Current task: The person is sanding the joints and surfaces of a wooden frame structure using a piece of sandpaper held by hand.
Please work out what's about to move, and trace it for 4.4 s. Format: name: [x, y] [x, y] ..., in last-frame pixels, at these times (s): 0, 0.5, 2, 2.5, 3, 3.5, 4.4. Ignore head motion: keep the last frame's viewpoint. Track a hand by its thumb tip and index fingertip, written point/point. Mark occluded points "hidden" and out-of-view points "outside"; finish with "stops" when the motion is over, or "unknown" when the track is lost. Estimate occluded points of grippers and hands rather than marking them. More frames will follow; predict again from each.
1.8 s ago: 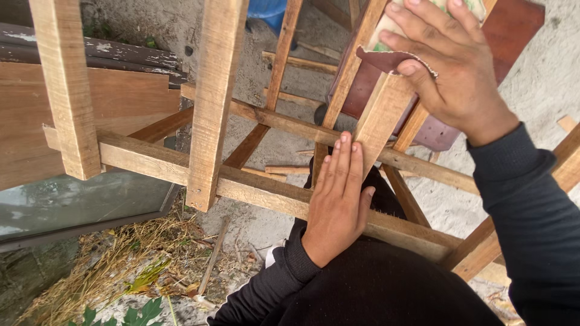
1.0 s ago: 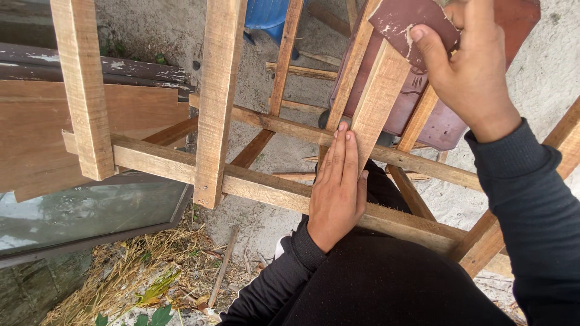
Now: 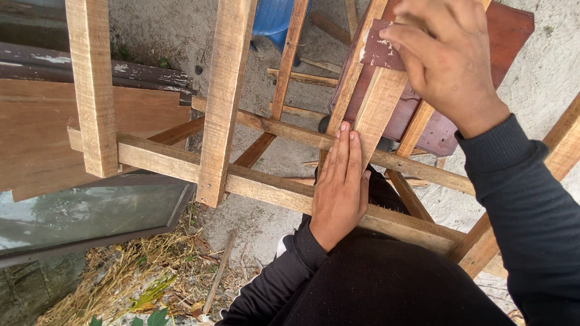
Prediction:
piece of dark red sandpaper: [384, 46] [351, 96] [354, 118] [370, 95] [342, 151] [356, 123] [354, 105]
left hand: [363, 172]/[351, 131] [366, 168]/[354, 127] [373, 171]/[348, 138] [378, 180]/[341, 147] [366, 176]/[339, 151] [366, 180]/[338, 145] [371, 160]/[340, 121]
right hand: [397, 48]/[396, 41] [369, 103]/[351, 81] [369, 120]/[356, 113] [377, 121]/[370, 115] [365, 156]/[351, 145] [364, 143]/[351, 135] [369, 120]/[360, 111]

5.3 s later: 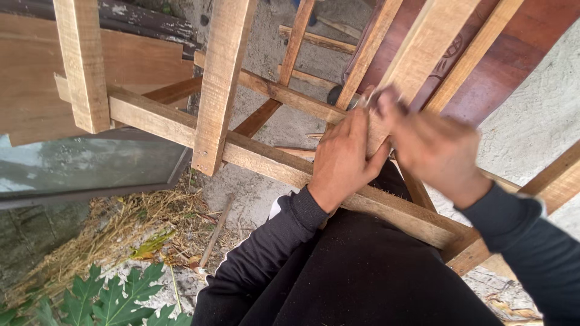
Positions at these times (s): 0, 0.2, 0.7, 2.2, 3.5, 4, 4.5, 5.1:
piece of dark red sandpaper: [382, 97] [403, 56] [408, 47] outside hidden hidden outside outside
left hand: [387, 141]/[363, 86] [385, 138]/[363, 83] [397, 129]/[371, 69] [437, 56]/outside [466, 15]/outside [461, 11]/outside outside outside
right hand: [387, 119]/[389, 96] [401, 85]/[407, 60] [419, 67]/[415, 45] outside outside outside outside outside

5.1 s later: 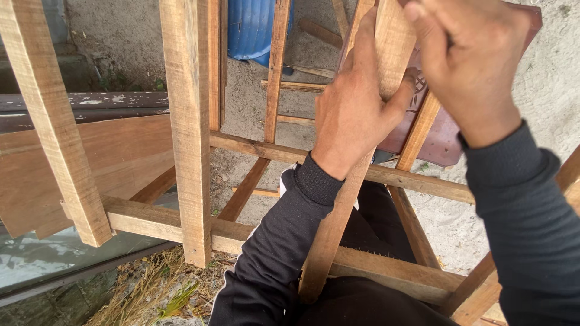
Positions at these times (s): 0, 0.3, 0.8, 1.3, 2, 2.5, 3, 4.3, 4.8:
left hand: [403, 80]/[362, 7] [403, 82]/[358, 11] [411, 72]/[357, 5] [411, 63]/outside [410, 62]/outside [424, 60]/outside [387, 57]/[367, 7] [406, 38]/outside [400, 41]/outside
right hand: [420, 16]/[400, 12] [407, 18]/[401, 19] outside outside outside unknown

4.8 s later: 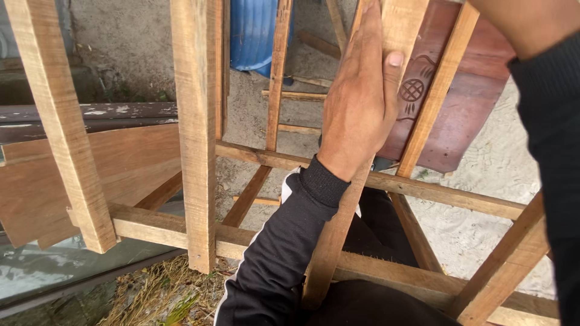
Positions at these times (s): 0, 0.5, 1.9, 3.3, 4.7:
piece of dark red sandpaper: hidden hidden [365, 77] [349, 143] [373, 85]
left hand: [400, 54]/[371, 10] [401, 79]/[365, 31] [407, 133]/[356, 74] [387, 189]/[336, 133] [391, 174]/[346, 122]
right hand: [432, 2]/[438, 2] [407, 27]/[401, 14] [393, 86]/[372, 75] [366, 125]/[359, 102] [397, 89]/[379, 71]

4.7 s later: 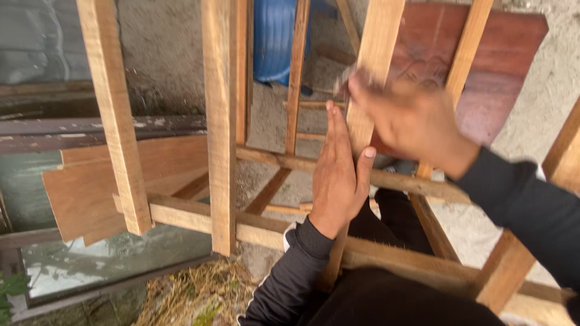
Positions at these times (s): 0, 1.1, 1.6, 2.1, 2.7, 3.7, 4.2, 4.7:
piece of dark red sandpaper: [352, 81] outside hidden hidden hidden hidden [383, 50] hidden
left hand: [373, 154]/[331, 112] [370, 79]/[350, 39] [373, 63]/[354, 25] [374, 61]/[355, 23] [379, 47]/[361, 10] [374, 43]/[368, 9] [364, 46]/[370, 30] [371, 45]/[364, 58]
right hand: [371, 82]/[356, 69] [389, 22]/[375, 13] outside/[412, 3] [394, 6]/[392, 3] [401, 7]/[400, 13] [398, 10]/[396, 28] [395, 28]/[390, 36] [388, 69]/[378, 59]

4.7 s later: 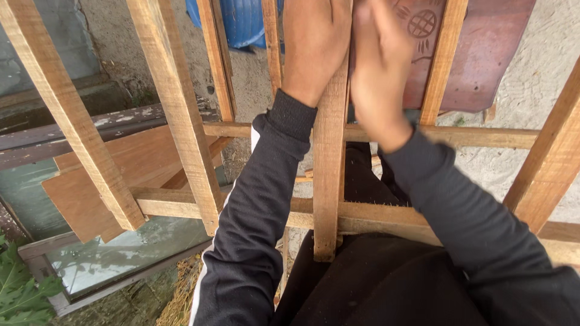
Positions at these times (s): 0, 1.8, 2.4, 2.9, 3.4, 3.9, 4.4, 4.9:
piece of dark red sandpaper: hidden hidden hidden outside outside outside outside [365, 2]
left hand: outside/[337, 4] outside outside outside outside outside [346, 38]/outside [350, 74]/[343, 29]

